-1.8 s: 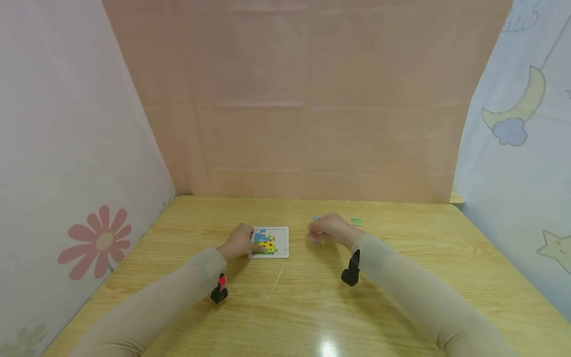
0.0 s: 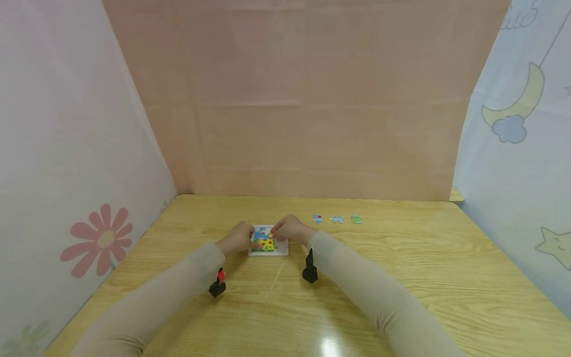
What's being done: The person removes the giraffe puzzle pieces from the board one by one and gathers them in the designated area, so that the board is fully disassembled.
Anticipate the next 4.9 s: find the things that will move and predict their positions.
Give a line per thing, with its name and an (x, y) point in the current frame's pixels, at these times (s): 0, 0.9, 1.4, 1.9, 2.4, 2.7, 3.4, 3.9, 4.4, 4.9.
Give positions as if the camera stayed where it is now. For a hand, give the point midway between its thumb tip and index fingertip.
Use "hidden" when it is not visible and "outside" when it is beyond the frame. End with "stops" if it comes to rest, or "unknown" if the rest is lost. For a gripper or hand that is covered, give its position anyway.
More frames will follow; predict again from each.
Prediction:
yellow spotted puzzle piece with blue corner: (268, 239) (269, 239) (268, 238) (269, 238) (268, 238) (267, 238) (268, 238) (273, 234) (295, 231) (317, 234)
right hand: (275, 238) (274, 235) (275, 235) (275, 236) (275, 236) (274, 235) (274, 235) (280, 232) (302, 229) (324, 231)

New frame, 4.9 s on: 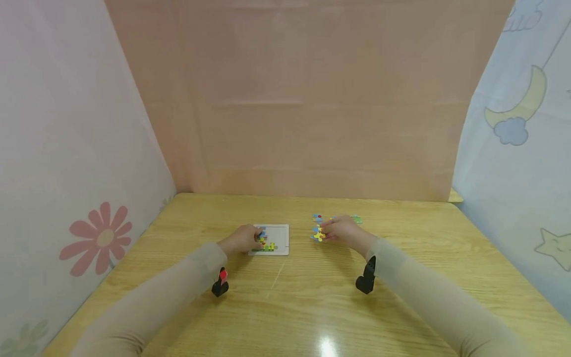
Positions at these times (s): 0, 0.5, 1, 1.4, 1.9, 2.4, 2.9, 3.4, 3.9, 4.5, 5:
yellow spotted puzzle piece with blue corner: (319, 234) (326, 250) (324, 258) stops
right hand: (325, 231) (332, 246) (332, 257) (333, 258) (333, 259) (332, 260) (326, 251) (299, 237) (276, 246) stops

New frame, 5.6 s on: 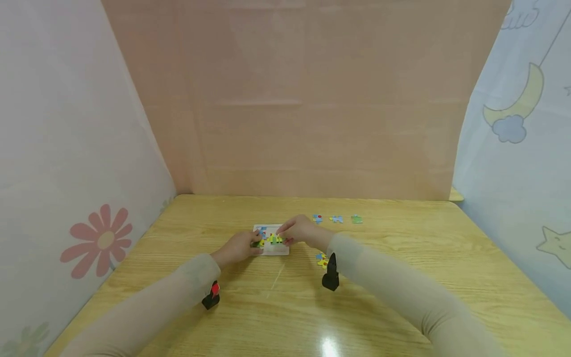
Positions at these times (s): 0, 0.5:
yellow and green puzzle piece: (276, 239) (298, 228)
right hand: (281, 237) (305, 226)

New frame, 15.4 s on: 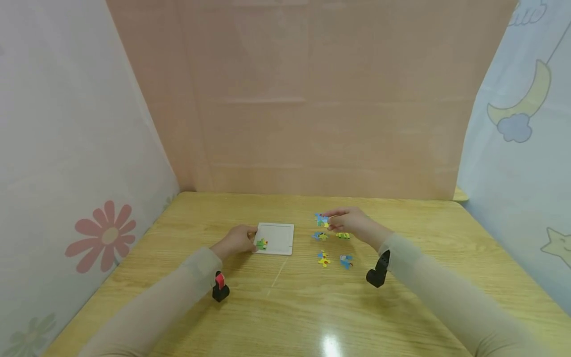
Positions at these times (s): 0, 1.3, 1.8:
blue and yellow puzzle piece: (322, 221) (367, 236) (366, 236)
right hand: (331, 220) (378, 237) (380, 222)

